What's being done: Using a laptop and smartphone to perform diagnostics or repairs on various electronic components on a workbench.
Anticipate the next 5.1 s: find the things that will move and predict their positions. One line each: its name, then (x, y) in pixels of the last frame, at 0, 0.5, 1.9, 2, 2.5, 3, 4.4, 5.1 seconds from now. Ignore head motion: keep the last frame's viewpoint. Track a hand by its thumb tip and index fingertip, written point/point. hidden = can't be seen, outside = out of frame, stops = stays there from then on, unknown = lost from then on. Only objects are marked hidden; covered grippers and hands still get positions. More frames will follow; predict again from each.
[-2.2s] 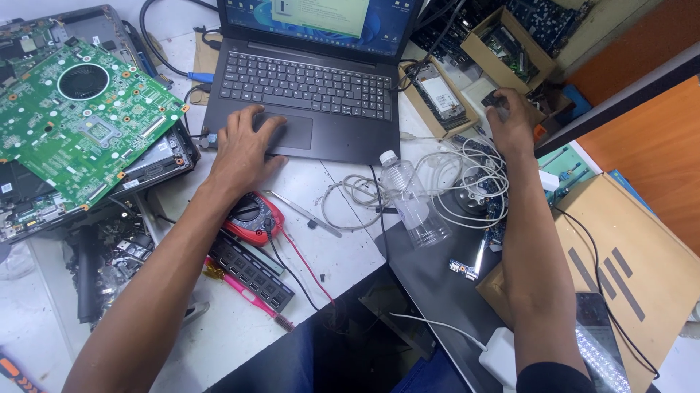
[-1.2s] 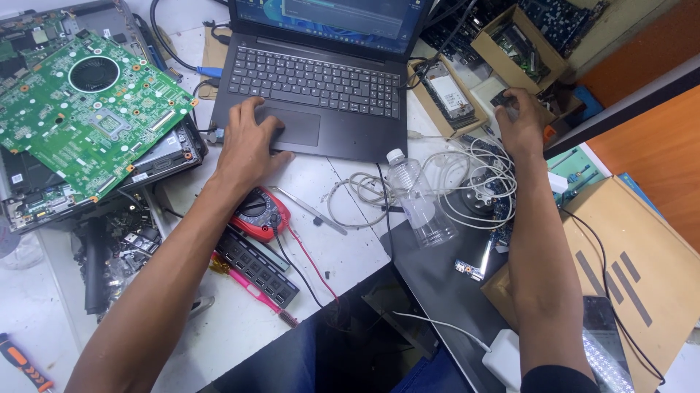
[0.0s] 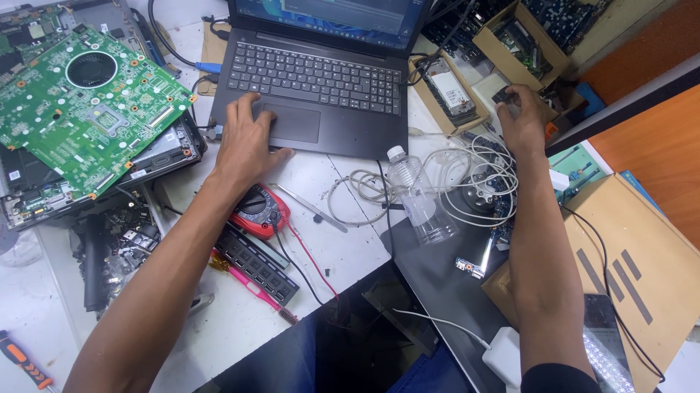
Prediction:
left hand: (286, 151)/(272, 117) (285, 153)/(273, 113) (290, 155)/(275, 108) (290, 155)/(275, 107) (291, 154)/(276, 108) (290, 154)/(277, 108) (297, 156)/(298, 122) (295, 154)/(293, 126)

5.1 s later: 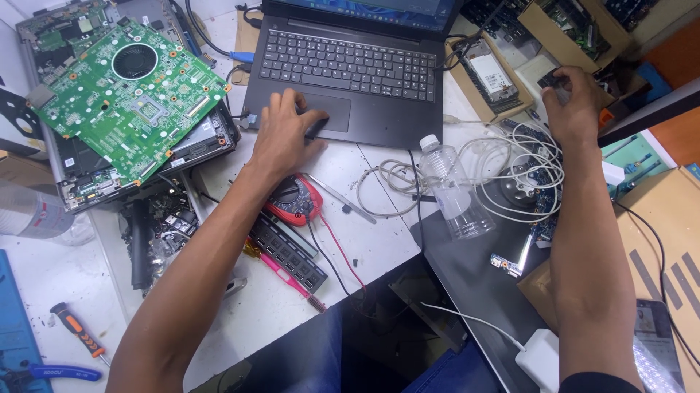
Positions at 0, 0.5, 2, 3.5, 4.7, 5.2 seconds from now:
left hand: (325, 143)/(323, 115) (324, 143)/(306, 115) (319, 141)/(310, 126) (320, 139)/(328, 108) (321, 143)/(318, 110) (320, 143)/(320, 103)

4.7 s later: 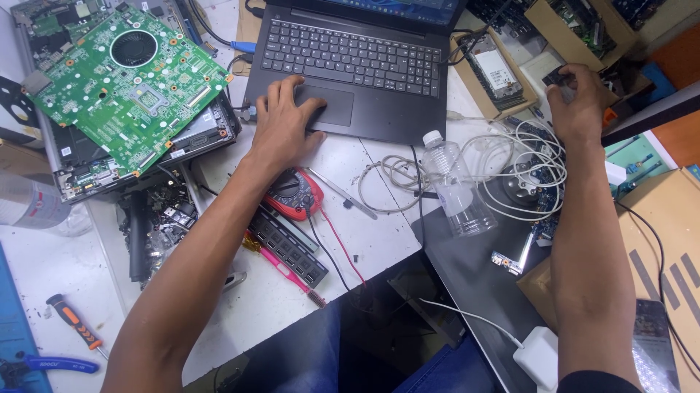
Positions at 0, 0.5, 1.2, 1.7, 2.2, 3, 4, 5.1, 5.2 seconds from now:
left hand: (323, 136)/(321, 103) (322, 137)/(323, 96) (321, 137)/(317, 96) (322, 136)/(319, 110) (323, 135)/(326, 100) (317, 137)/(330, 111) (322, 135)/(319, 105) (322, 134)/(321, 96) (322, 138)/(317, 81)

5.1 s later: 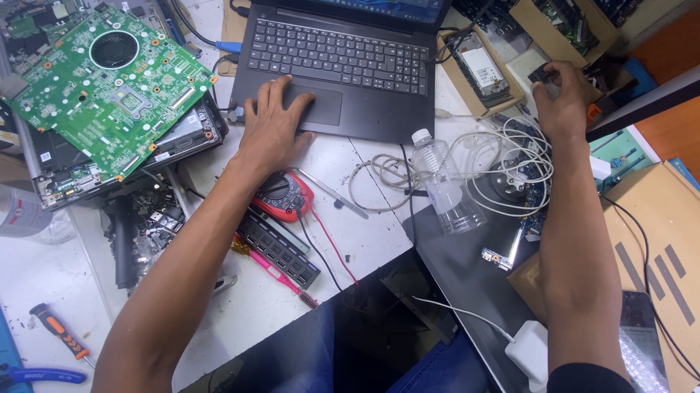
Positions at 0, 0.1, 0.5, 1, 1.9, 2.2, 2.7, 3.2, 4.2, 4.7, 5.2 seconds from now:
left hand: (311, 135)/(309, 97) (310, 138)/(304, 81) (295, 133)/(299, 80) (294, 129)/(306, 95) (289, 120)/(311, 103) (292, 118)/(311, 103) (291, 118)/(312, 103) (299, 125)/(314, 93) (307, 132)/(282, 103) (305, 133)/(289, 97) (303, 131)/(293, 90)

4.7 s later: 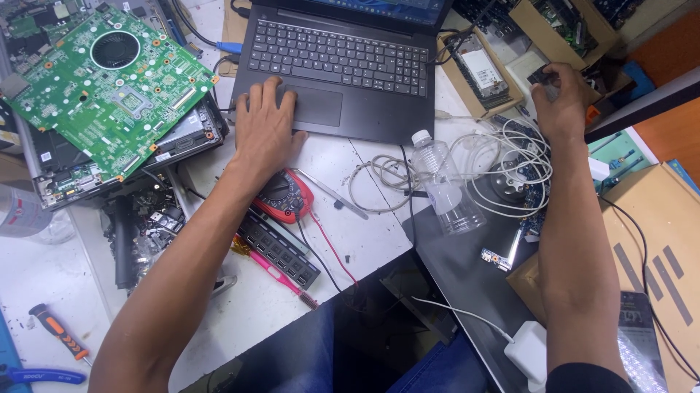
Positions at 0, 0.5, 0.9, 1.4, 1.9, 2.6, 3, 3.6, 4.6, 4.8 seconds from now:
left hand: (305, 134)/(289, 98) (303, 132)/(293, 91) (304, 133)/(292, 100) (304, 134)/(292, 106) (301, 133)/(300, 107) (305, 135)/(281, 107) (304, 134)/(292, 98) (303, 133)/(304, 102) (302, 133)/(301, 85) (302, 133)/(301, 86)

